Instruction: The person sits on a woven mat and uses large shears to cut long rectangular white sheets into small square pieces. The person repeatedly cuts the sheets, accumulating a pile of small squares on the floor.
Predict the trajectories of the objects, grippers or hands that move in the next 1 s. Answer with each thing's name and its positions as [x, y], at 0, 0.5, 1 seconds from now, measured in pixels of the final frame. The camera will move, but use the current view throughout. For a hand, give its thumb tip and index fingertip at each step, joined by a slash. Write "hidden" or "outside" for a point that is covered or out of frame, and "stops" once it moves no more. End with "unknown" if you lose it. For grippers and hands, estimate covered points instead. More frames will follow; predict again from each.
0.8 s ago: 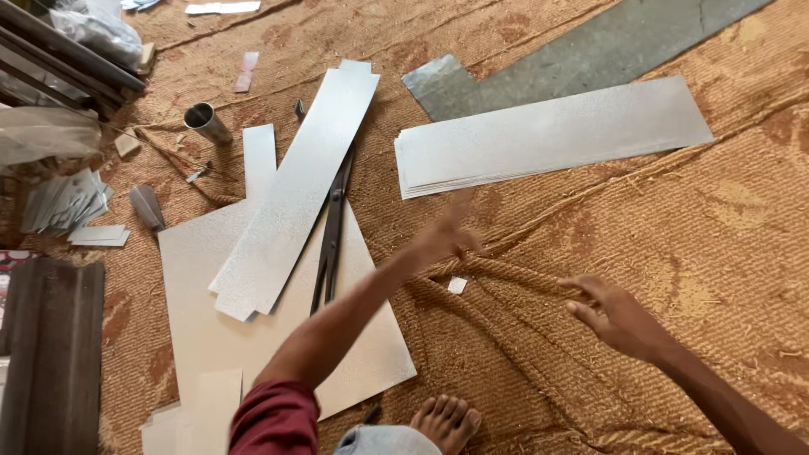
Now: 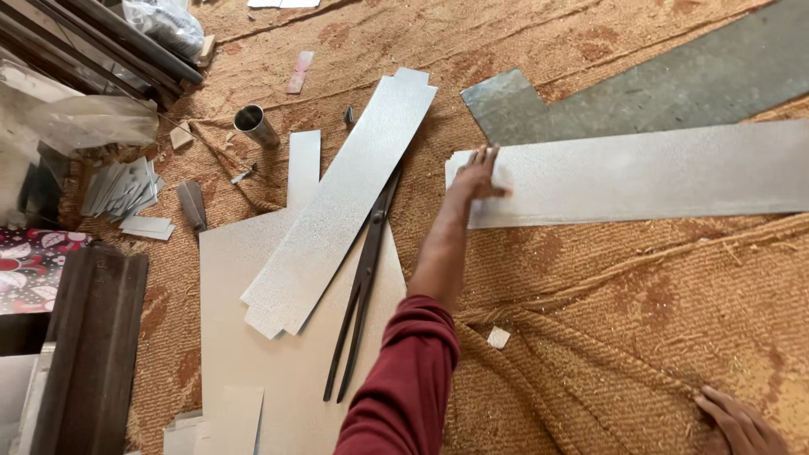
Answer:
stack of long white rectangular sheets: [635, 174] [623, 178] [616, 193]
left hand: [522, 196]/[503, 126] [509, 217]/[501, 140] [485, 223]/[481, 182]
right hand: [695, 412]/[689, 379] [666, 422]/[657, 373] [677, 421]/[665, 376]

